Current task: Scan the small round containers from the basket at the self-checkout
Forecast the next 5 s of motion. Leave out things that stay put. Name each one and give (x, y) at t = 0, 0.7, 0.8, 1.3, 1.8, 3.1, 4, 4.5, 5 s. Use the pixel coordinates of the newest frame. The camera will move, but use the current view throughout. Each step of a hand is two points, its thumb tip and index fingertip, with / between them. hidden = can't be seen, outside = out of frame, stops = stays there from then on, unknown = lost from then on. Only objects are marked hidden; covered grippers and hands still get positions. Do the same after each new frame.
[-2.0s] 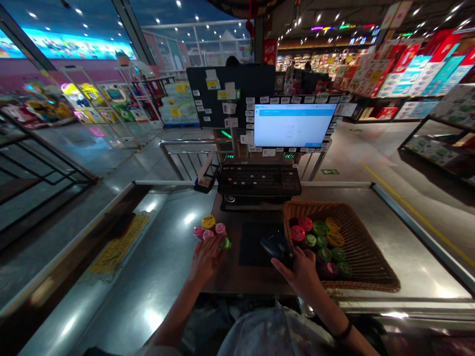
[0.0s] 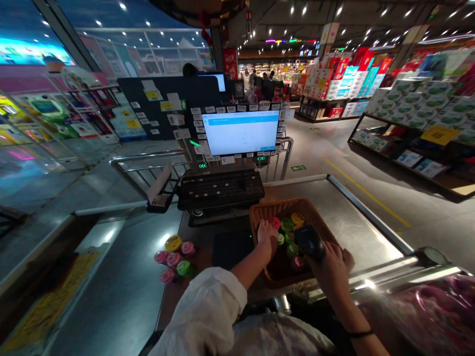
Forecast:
black handheld barcode scanner: (309, 241) (308, 241) (308, 241) (273, 248) (242, 260) (242, 260) (242, 256) (269, 246) (307, 242)
red round container: hidden (265, 229) (267, 230) (234, 235) (216, 245) (196, 249) (194, 239) stops
left hand: (273, 233)/(274, 229) (271, 235)/(271, 227) (266, 237)/(266, 221) (227, 249)/(230, 238) (204, 265)/(213, 252) (195, 256)/(196, 238) (199, 241)/(195, 230) (242, 243)/(243, 228) (284, 248)/(287, 235)
right hand: (309, 250)/(312, 243) (308, 250)/(313, 240) (305, 250)/(310, 242) (270, 261)/(275, 248) (240, 273)/(245, 261) (240, 273)/(247, 261) (235, 273)/(247, 259) (262, 259)/(272, 251) (301, 249)/(309, 248)

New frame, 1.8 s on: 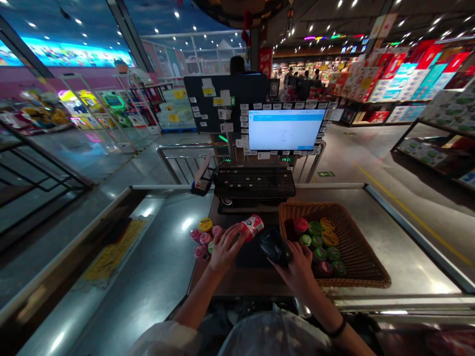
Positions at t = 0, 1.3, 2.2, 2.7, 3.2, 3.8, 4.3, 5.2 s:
black handheld barcode scanner: (274, 246) (274, 246) (273, 242) (300, 239) (341, 243) (337, 239) (310, 242) (281, 249)
red round container: (252, 227) (230, 229) (223, 222) stops
green round container: (305, 240) (305, 240) (305, 240) hidden hidden (307, 235) (275, 226) (255, 236)
left hand: (238, 243)/(247, 233) (228, 235)/(230, 220) (228, 224)/(224, 214) (271, 233)/(273, 219) (310, 246)/(315, 234) (308, 234)/(308, 233) (265, 237)/(269, 225) (241, 255)/(250, 254)
right hand: (272, 257)/(276, 247) (271, 257)/(277, 248) (268, 255)/(277, 247) (294, 248)/(302, 245) (335, 248)/(342, 251) (331, 246)/(339, 245) (306, 254)/(312, 244) (275, 263)/(280, 252)

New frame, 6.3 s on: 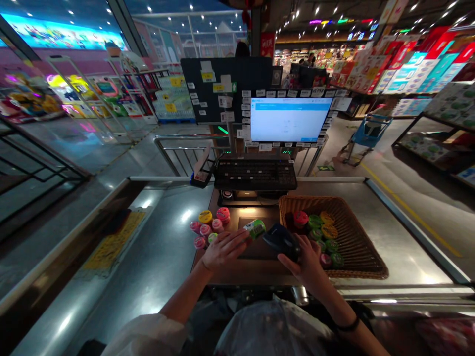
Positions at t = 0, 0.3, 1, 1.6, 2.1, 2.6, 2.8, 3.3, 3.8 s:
black handheld barcode scanner: (281, 240) (281, 240) (284, 239) (290, 236) (327, 234) (336, 228) (337, 226) (337, 227) (307, 230)
green round container: (255, 229) (239, 222) (228, 227) stops
red round container: (301, 218) (301, 218) (301, 218) (301, 218) (300, 216) (302, 220) (303, 222) (299, 212) (276, 217)
left hand: (239, 247)/(246, 246) (228, 231)/(236, 219) (225, 225)/(230, 219) (244, 222)/(247, 213) (298, 225)/(301, 217) (301, 218)/(305, 214) (300, 224)/(307, 216) (304, 220)/(300, 204) (270, 229)/(273, 212)
right hand: (277, 253)/(282, 242) (277, 252)/(283, 244) (278, 251)/(285, 242) (287, 246)/(293, 238) (324, 239)/(327, 243) (332, 231)/(335, 235) (332, 230)/(335, 233) (333, 231)/(336, 234) (306, 239)/(308, 233)

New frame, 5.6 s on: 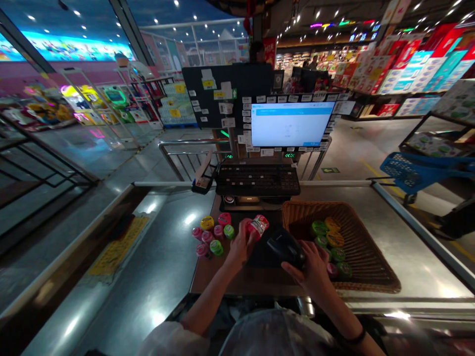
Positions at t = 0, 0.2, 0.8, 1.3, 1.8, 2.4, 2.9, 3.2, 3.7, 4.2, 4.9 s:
black handheld barcode scanner: (285, 248) (288, 248) (292, 247) (283, 249) (284, 249) (284, 250) (282, 249) (283, 250) (289, 249) (340, 251) (367, 248)
red round container: (257, 226) (257, 228) (258, 232) (257, 232) (257, 232) (257, 232) (251, 233) (237, 226) (236, 222) stops
right hand: (280, 261)/(287, 248) (284, 260)/(290, 248) (287, 260)/(292, 249) (279, 261)/(286, 252) (279, 262)/(286, 253) (279, 262)/(286, 254) (278, 262)/(286, 253) (277, 262)/(286, 255) (284, 258)/(292, 252) (332, 254)/(338, 257) (361, 251)/(365, 255)

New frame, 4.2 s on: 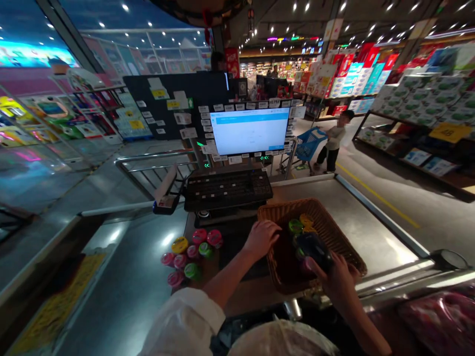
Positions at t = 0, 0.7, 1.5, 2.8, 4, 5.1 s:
black handheld barcode scanner: (314, 251) (337, 243) (289, 250) (265, 262) stops
green round container: hidden (305, 249) (253, 240) (237, 246) (240, 247) (242, 248)
left hand: (277, 237)/(280, 231) (307, 249)/(305, 250) (248, 251)/(245, 235) (232, 251)/(231, 240) (235, 260)/(236, 242) (236, 260)/(236, 243)
right hand: (307, 257)/(314, 257) (332, 247)/(337, 250) (287, 262)/(292, 252) (261, 278)/(267, 264) (264, 271)/(269, 261) (263, 274)/(267, 264)

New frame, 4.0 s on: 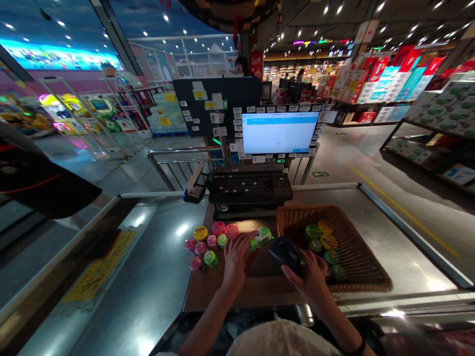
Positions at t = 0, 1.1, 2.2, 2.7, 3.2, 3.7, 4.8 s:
black handheld barcode scanner: (286, 254) (284, 256) (290, 258) (324, 250) (359, 248) (358, 247) (293, 251)
green round container: (260, 238) (261, 240) (228, 252) stops
pink round container: hidden hidden hidden hidden (323, 266) (320, 261) (258, 230)
left hand: (255, 250)/(257, 233) (255, 250)/(256, 234) (226, 254)/(232, 243) (285, 244)/(288, 231) (325, 273)/(326, 263) (322, 260)/(320, 257) (253, 235)/(249, 226)
right hand: (283, 264)/(288, 256) (282, 266)/(286, 258) (285, 267)/(292, 262) (315, 256)/(326, 244) (356, 251)/(364, 245) (354, 249)/(359, 244) (290, 263)/(291, 246)

